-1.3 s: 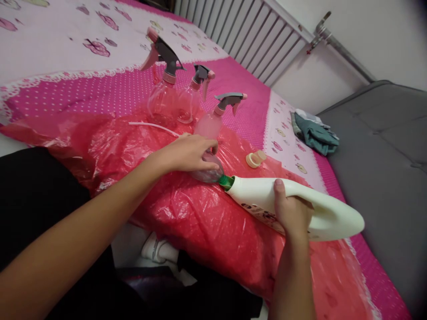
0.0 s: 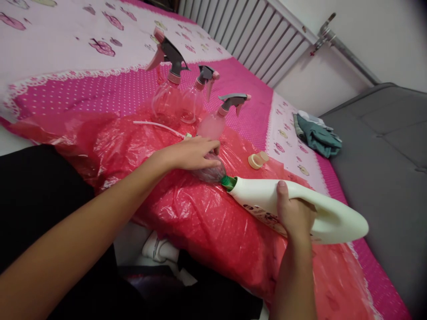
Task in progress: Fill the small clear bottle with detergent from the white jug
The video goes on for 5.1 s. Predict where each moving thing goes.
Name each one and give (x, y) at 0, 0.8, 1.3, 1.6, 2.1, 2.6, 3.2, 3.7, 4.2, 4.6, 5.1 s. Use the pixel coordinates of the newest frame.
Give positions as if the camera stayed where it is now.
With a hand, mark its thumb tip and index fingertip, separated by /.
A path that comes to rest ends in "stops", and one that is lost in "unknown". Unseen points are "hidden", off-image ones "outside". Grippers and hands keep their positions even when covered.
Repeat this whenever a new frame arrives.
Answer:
right hand: (281, 183)/(282, 194) (281, 182)/(282, 194) (281, 182)/(282, 194) (281, 182)/(281, 195) (281, 182)/(281, 194) (281, 183)/(282, 194) (281, 181)/(281, 194) (281, 180)/(280, 194) (280, 178)/(278, 193) (282, 176)/(277, 189) (280, 177)/(278, 186)

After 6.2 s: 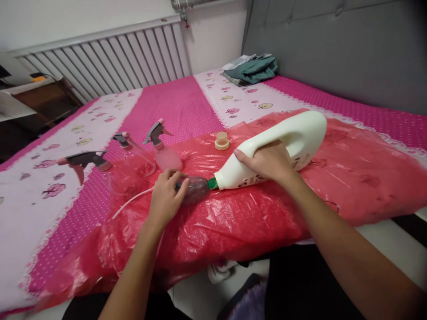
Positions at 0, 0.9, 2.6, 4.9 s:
white detergent jug: (274, 153) (274, 154) (258, 147) (256, 147)
right hand: (234, 149)/(246, 154) (237, 151)/(250, 156) (230, 161)/(243, 158) (232, 152)/(240, 150)

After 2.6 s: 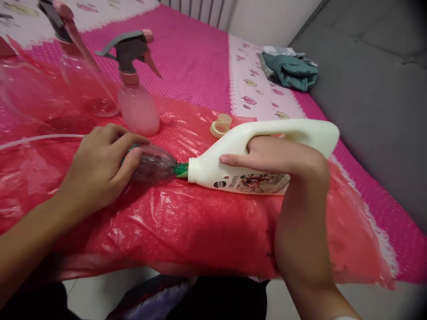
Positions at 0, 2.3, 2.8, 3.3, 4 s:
right hand: (219, 159)/(234, 162) (229, 150)/(237, 150) (236, 152)/(241, 149) (232, 158)/(240, 148) (234, 166)/(243, 156)

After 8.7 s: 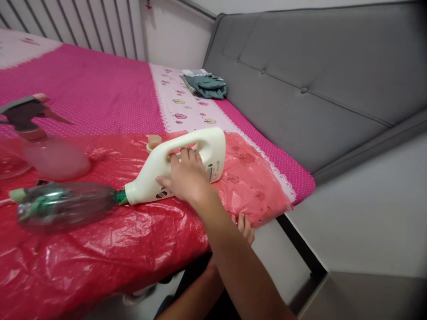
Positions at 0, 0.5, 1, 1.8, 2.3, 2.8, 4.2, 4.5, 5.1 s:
right hand: (157, 176)/(173, 156) (155, 176)/(172, 157) (156, 176)/(172, 156) (157, 177)/(172, 157) (155, 176)/(172, 157) (150, 173)/(170, 156) (141, 166)/(163, 169) stops

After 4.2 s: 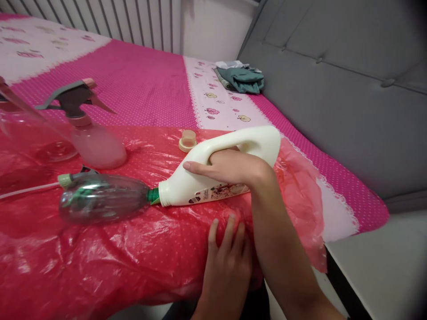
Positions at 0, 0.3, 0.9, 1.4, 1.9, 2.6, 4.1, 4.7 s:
left hand: (255, 250)/(252, 234) (255, 248)/(249, 236) (258, 253)/(251, 232) (245, 255)/(247, 234) (232, 251)/(234, 240) (124, 211)/(124, 181) outside outside/(264, 293)
right hand: (181, 163)/(198, 168) (180, 163)/(198, 167) (180, 162)/(198, 168) (182, 161)/(198, 169) (183, 161)/(201, 171) (186, 158)/(203, 170) (180, 163)/(202, 172) (184, 165)/(205, 176)

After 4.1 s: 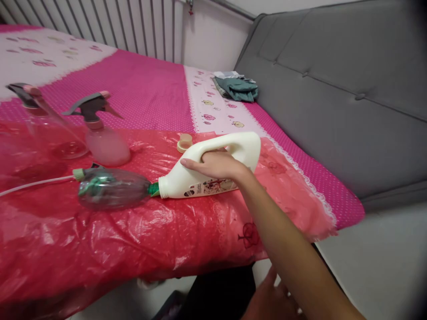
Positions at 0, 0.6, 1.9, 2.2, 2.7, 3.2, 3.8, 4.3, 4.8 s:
small clear green-necked bottle: (115, 190) (115, 190) (113, 193) (120, 196) (121, 198) stops
red plastic sheet: (152, 216) (153, 221) (156, 227) stops
left hand: (296, 311)/(308, 313) (247, 297)/(247, 274) (111, 178)/(120, 173) (113, 186)/(123, 179) (112, 187)/(123, 182) stops
right hand: (177, 160)/(196, 170) (180, 162)/(198, 173) (186, 162)/(203, 172) (188, 160)/(207, 171) (192, 149)/(208, 167) (191, 150)/(207, 167) (192, 150)/(208, 166) stops

